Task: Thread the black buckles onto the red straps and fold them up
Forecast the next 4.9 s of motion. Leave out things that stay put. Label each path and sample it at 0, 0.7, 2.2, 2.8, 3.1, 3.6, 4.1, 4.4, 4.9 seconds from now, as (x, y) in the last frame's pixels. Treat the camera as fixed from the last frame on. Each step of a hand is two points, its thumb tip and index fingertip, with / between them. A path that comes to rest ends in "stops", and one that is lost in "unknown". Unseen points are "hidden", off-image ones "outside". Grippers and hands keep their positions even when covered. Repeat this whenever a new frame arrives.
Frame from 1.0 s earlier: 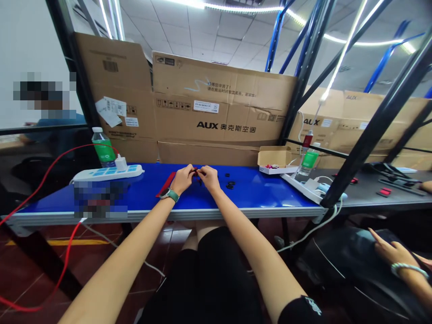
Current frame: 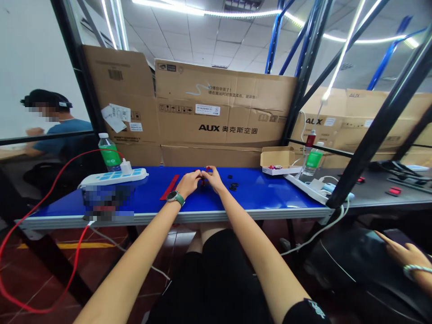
red strap with black buckles: (204, 174) (198, 175) (202, 174) (200, 176) (198, 177) (198, 172) stops
left hand: (200, 178)/(203, 178) (201, 178)/(197, 175) (200, 174)/(200, 173) (199, 175)/(200, 175) (197, 174)/(199, 176) (193, 170)/(193, 169) stops
right hand: (203, 171)/(207, 168) (204, 170)/(204, 166) (202, 172)/(204, 172) (202, 171)/(205, 173) (200, 173)/(202, 173) (204, 169)/(206, 170) (201, 172)/(200, 172) (198, 174)/(197, 173) (201, 176)/(203, 174)

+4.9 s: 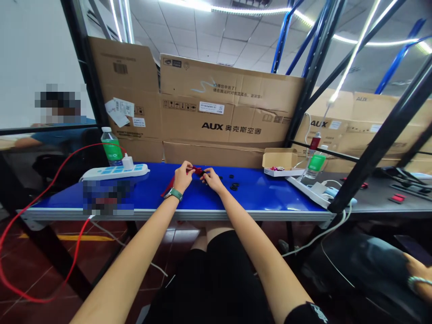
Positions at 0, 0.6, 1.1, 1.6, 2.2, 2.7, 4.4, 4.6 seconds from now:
red strap with black buckles: (198, 171) (199, 171) (200, 170) (199, 172) (200, 173) (199, 172) (209, 169) (209, 169)
left hand: (194, 170)/(192, 168) (203, 173)/(203, 176) (204, 174)/(202, 175) (203, 176)/(199, 171) (200, 174)/(199, 173) (195, 173)/(197, 172) (192, 180)/(193, 182) (196, 183)/(200, 186)
right hand: (203, 174)/(204, 172) (202, 176)/(201, 177) (206, 174)/(203, 174) (207, 176)/(206, 173) (202, 168)/(200, 175) (201, 170)/(202, 176) (216, 172)/(214, 166) unknown

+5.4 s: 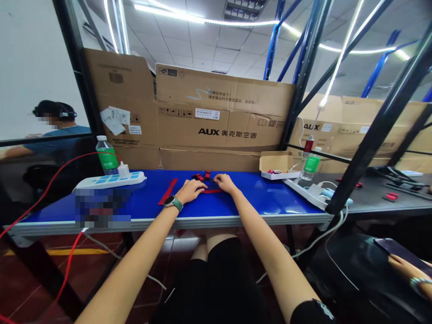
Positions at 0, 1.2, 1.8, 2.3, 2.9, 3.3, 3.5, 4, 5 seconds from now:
red strap: (208, 192) (195, 190) (191, 183) (198, 180) (200, 180) (202, 182) (203, 183) (202, 196) (200, 193)
black plastic buckle: (215, 181) (199, 187) (205, 179) (202, 181) stops
left hand: (203, 190)/(207, 189) (191, 188)/(194, 187) (189, 184)/(193, 180) (198, 180)/(198, 180) (200, 182)/(201, 182) (200, 182)/(204, 183) (200, 182)/(204, 183) (197, 179)/(202, 181) (200, 179)/(203, 178)
right hand: (215, 181)/(213, 181) (202, 190)/(200, 190) (205, 179)/(205, 180) (203, 183)/(205, 185) (203, 179)/(201, 180) (202, 181)/(201, 180) (204, 176)/(202, 177) (202, 180)/(199, 181) (204, 179)/(206, 180)

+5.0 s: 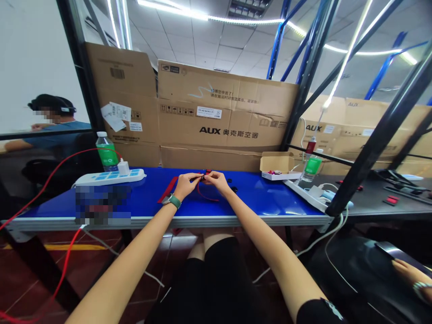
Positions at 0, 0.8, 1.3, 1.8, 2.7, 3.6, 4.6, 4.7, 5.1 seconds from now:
red strap: (200, 192) (199, 193) (201, 195) (203, 196) (207, 192) (208, 191) (203, 188) (203, 187) (202, 182)
black plastic buckle: (234, 189) (234, 189) (234, 189) (234, 189) (234, 189) (224, 184) (219, 185) (218, 180) (211, 180)
left hand: (200, 178)/(203, 177) (204, 180)/(203, 176) (201, 177)/(203, 177) (197, 180)/(201, 180) (199, 183)/(204, 182) (208, 192)/(210, 190) (203, 190)/(206, 188) (203, 189)/(206, 187) (201, 182)/(203, 181)
right hand: (205, 178)/(207, 179) (204, 180)/(204, 178) (205, 177)/(206, 173) (202, 181)/(203, 178) (205, 182)/(203, 180) (225, 183)/(224, 179) (219, 188)/(217, 183) (218, 184)/(216, 180) (210, 179)/(211, 177)

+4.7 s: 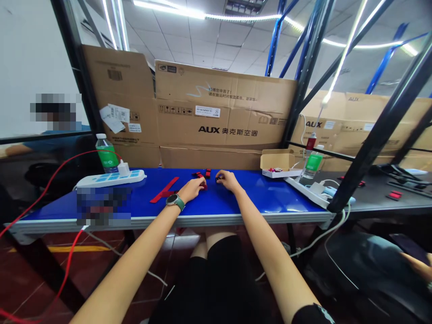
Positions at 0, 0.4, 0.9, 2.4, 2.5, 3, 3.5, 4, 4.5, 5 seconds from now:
black plastic buckle: (218, 179) (210, 178) (206, 181) (215, 178) (212, 176) hidden hidden hidden hidden hidden
left hand: (203, 188)/(206, 186) (201, 181)/(203, 180) (204, 184)/(204, 182) (202, 187)/(202, 184) (202, 185)/(203, 182) (197, 179)/(200, 179) (199, 179)/(200, 179) (201, 180)/(201, 181) stops
right hand: (218, 183)/(216, 179) (210, 178)/(211, 176) (205, 182)/(208, 179) (217, 178)/(217, 174) (214, 176)/(212, 174) (204, 180)/(201, 181) (204, 182)/(204, 184) (204, 181)/(204, 184) (203, 182)/(204, 185) (204, 182)/(207, 182)

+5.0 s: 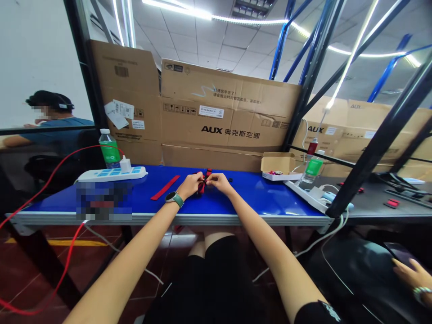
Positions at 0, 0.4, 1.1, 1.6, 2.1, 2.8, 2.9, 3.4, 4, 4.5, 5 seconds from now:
red strap: (203, 184) (207, 178) (205, 179) (203, 178) (201, 176) (201, 175) (201, 175) (201, 177) (204, 178) (206, 183) (206, 179)
left hand: (201, 181)/(203, 183) (204, 183)/(207, 184) (208, 187)/(205, 186) (207, 187)/(203, 182) (206, 181)/(201, 176) stops
right hand: (205, 181)/(208, 182) (209, 175)/(210, 173) (206, 179)/(207, 174) (204, 180)/(204, 176) (205, 176)/(204, 173) (205, 176)/(205, 177) (205, 176)/(204, 177) (205, 179)/(206, 177) (207, 176)/(208, 175) stops

